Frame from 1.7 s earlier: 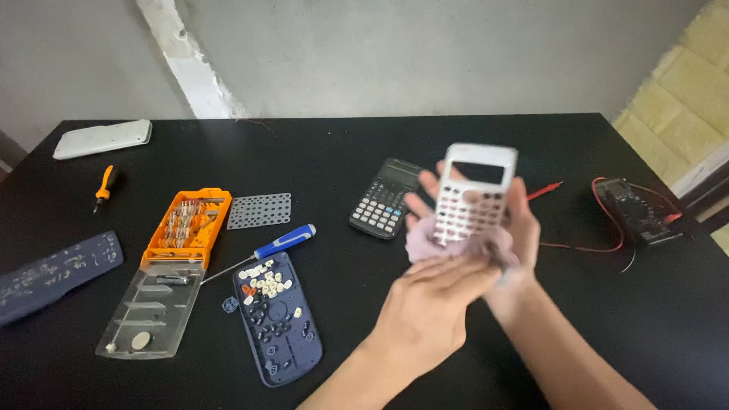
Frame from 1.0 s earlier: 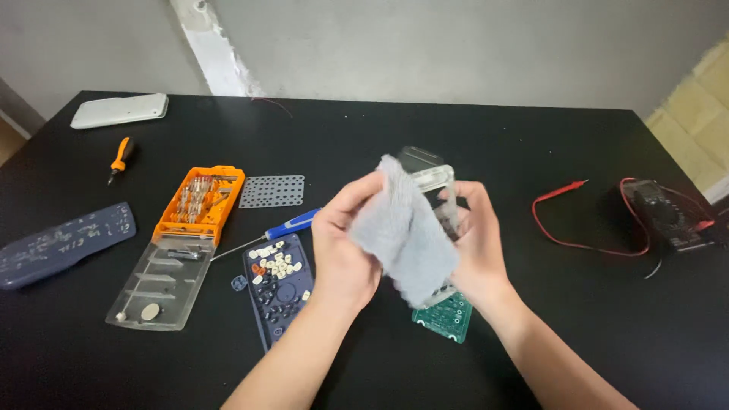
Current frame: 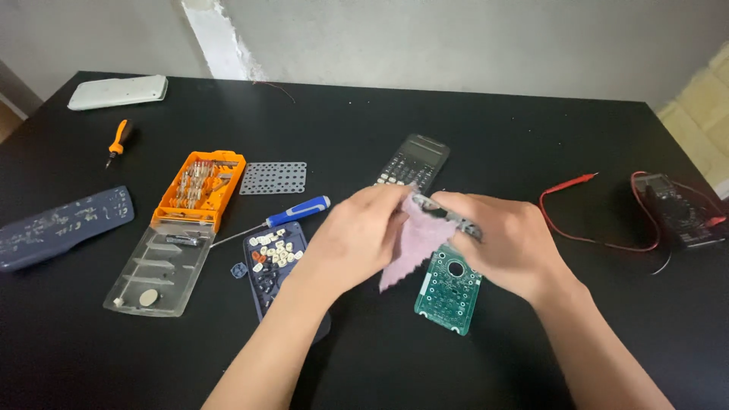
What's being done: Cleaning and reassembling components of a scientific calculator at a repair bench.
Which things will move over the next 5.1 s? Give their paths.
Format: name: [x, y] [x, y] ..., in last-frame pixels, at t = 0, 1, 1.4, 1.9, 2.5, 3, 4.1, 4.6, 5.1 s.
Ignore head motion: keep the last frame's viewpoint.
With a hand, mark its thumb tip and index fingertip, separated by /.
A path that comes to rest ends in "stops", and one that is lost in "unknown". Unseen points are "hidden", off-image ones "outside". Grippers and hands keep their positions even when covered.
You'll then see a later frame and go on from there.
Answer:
white calculator front shell: [442, 213] [444, 230] [456, 228] [445, 219] [444, 203] [451, 160] [462, 147] [431, 182] [439, 240]
pink and gray cleaning cloth: [417, 239] [390, 220] [412, 224] [409, 219] [393, 227] [384, 205] [327, 186] [383, 207] [396, 221]
left hand: [404, 211]/[413, 197] [397, 186]/[408, 181] [411, 199]/[427, 189] [393, 197]/[407, 203] [376, 223]/[387, 213] [396, 200]/[389, 193] [364, 202]/[360, 199] [359, 190]/[374, 161] [376, 189]/[401, 173]
right hand: [466, 231]/[432, 200] [427, 217]/[440, 199] [439, 208]/[455, 196] [466, 194]/[445, 216] [524, 171]/[551, 128] [529, 161]/[495, 175] [530, 167]/[524, 165] [479, 191]/[484, 170] [458, 247]/[426, 256]

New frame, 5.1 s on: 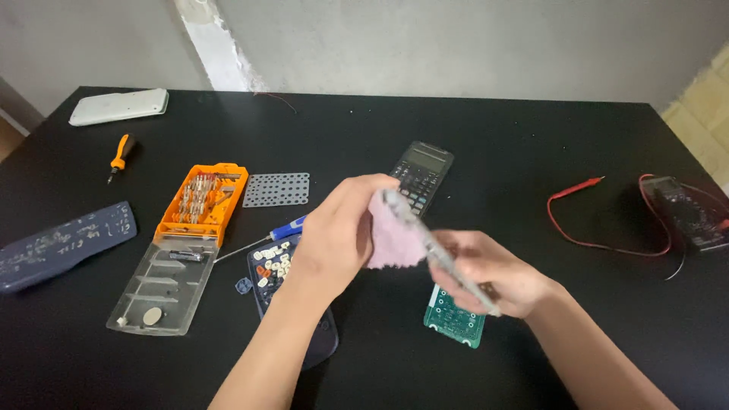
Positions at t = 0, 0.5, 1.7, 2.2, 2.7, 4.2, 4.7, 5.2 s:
white calculator front shell: [439, 251] [429, 208] [422, 188] [438, 195] [549, 150] [489, 163] [438, 219] [436, 197]
pink and gray cleaning cloth: [394, 233] [419, 238] [429, 195] [435, 206] [492, 264] [418, 220] [393, 224] [394, 234]
left hand: [374, 201]/[398, 185] [428, 226]/[424, 224] [449, 242]/[459, 218] [435, 239]/[440, 200] [458, 271]/[478, 253] [399, 221]/[413, 202] [408, 210]/[391, 255] [421, 223]/[413, 245]
right hand: [458, 258]/[426, 267] [431, 253]/[431, 195] [446, 261]/[452, 225] [457, 231]/[436, 195] [588, 168]/[547, 158] [511, 183]/[497, 168] [449, 221]/[445, 223] [486, 223]/[454, 220]

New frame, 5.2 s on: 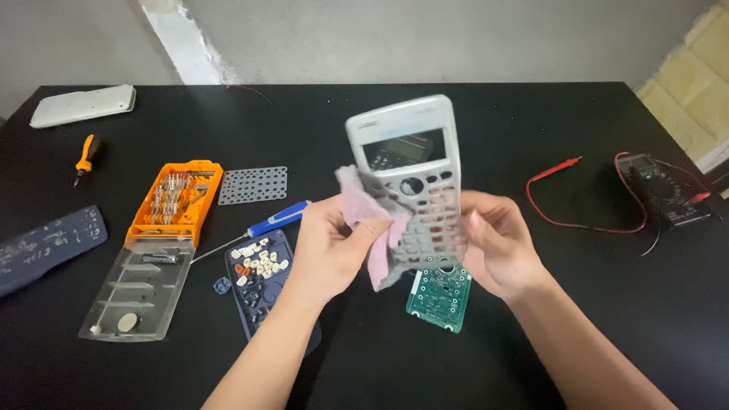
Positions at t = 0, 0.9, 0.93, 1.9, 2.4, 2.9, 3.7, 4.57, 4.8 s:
white calculator front shell: [412, 186] [492, 188] [475, 188] [444, 199] [460, 200] [460, 203] [463, 205] stops
pink and gray cleaning cloth: [371, 225] [362, 207] [369, 203] [372, 232] [376, 233] [375, 230] [376, 230] [385, 232] [383, 227]
left hand: [398, 213]/[391, 236] [316, 154]/[349, 214] [317, 157]/[366, 204] [413, 245]/[419, 210] [415, 255]/[426, 215] [406, 250]/[417, 213] [401, 251]/[416, 220] [417, 256]/[430, 230] [405, 249]/[423, 221]
right hand: [464, 210]/[432, 208] [471, 228]/[470, 216] [466, 226]/[462, 213] [474, 237]/[430, 197] [499, 252]/[443, 198] [486, 261]/[431, 204] [478, 266]/[429, 203] [473, 255]/[429, 204] [482, 266]/[427, 199]

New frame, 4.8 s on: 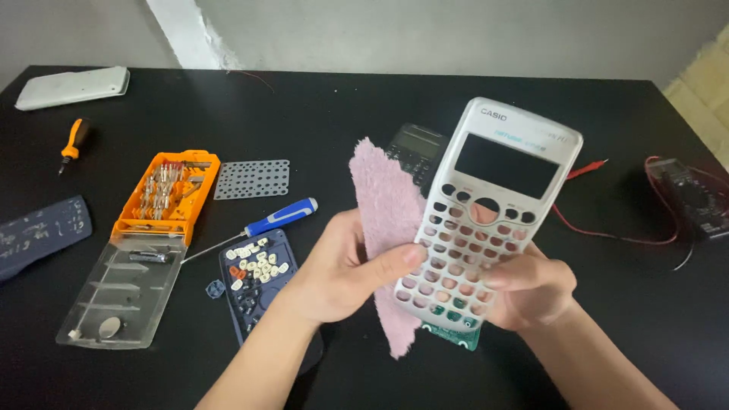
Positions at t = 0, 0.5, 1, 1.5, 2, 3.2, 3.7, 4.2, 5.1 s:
white calculator front shell: [484, 214] [467, 202] [485, 196] [482, 203] [485, 201] [483, 200] [483, 196] [493, 199] [414, 228]
pink and gray cleaning cloth: [387, 233] [392, 243] [400, 233] [391, 231] [393, 227] [396, 230] [398, 215] [438, 201] [389, 276]
left hand: [413, 260]/[434, 228] [430, 268]/[442, 212] [432, 253]/[432, 222] [426, 248]/[434, 222] [424, 245]/[430, 217] [431, 248]/[440, 217] [427, 230]/[393, 217] [473, 284]/[478, 216] [396, 209]/[383, 188]
right hand: [501, 283]/[438, 203] [487, 203]/[433, 200] [518, 189]/[475, 200] [501, 193]/[447, 192] [502, 195]/[445, 192] [476, 204]/[439, 200] [487, 201]/[446, 191] [549, 201]/[468, 172] [401, 257]/[423, 197]

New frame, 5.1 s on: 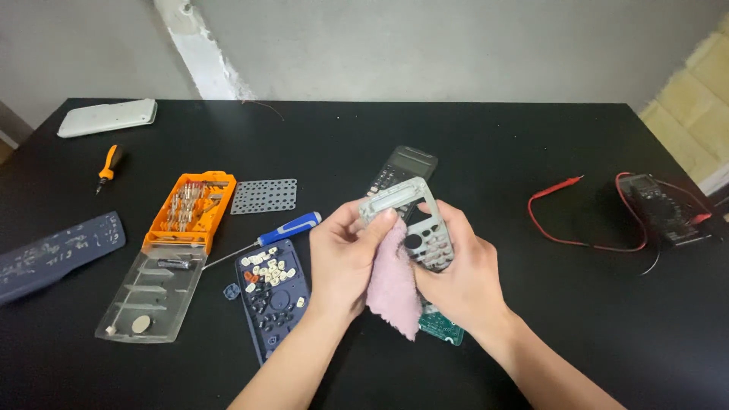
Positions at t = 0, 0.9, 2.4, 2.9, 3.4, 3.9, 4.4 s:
white calculator front shell: [415, 233] [415, 260] [312, 201] [329, 207] [359, 193] [485, 199] [525, 207]
pink and gray cleaning cloth: [393, 276] [382, 211] [250, 182] [261, 186] [290, 192] [392, 261] [372, 267]
green circuit board with display: [442, 323] [442, 323] [442, 323] [442, 323] [442, 323] [442, 323] [455, 277]
left hand: [398, 215]/[386, 199] [400, 230]/[382, 191] [263, 185]/[243, 148] [287, 177]/[283, 155] [300, 185]/[299, 162] [390, 274]/[387, 254] [457, 314]/[429, 243]
right hand: [403, 260]/[421, 206] [404, 291]/[411, 196] [327, 228]/[270, 142] [341, 229]/[310, 142] [378, 218]/[337, 138] [469, 209]/[464, 183] [535, 189]/[512, 182]

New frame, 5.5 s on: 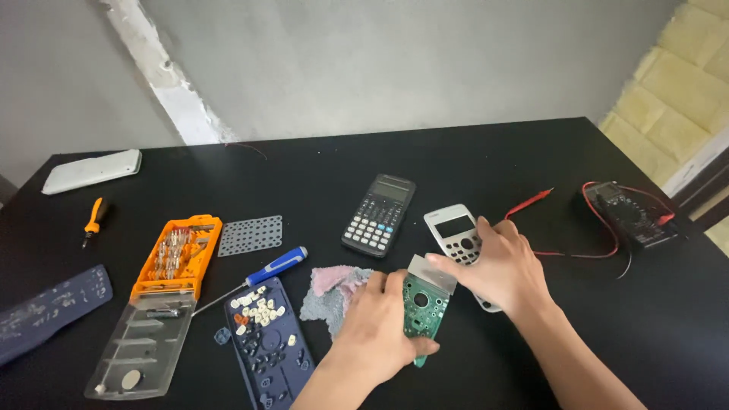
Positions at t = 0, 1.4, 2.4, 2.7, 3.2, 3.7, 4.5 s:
white calculator front shell: [465, 253] [477, 259] [403, 227] [400, 228] [420, 205] [451, 192] [474, 188]
green circuit board with display: [420, 310] [393, 332] stops
dark blue calculator back shell with loose keys: [268, 344] [277, 351] [288, 351] stops
left hand: [429, 352]/[403, 276] [243, 311]/[249, 304] [270, 295]/[277, 292] [272, 296]/[281, 297] [332, 291]/[340, 281] [323, 302]/[329, 287] [293, 305]/[299, 303]
right hand: [434, 262]/[481, 237] [539, 254]/[435, 204] [410, 303]/[408, 240] [416, 307]/[404, 237] [434, 259]/[414, 228] [452, 246]/[438, 211] [466, 235]/[465, 202]

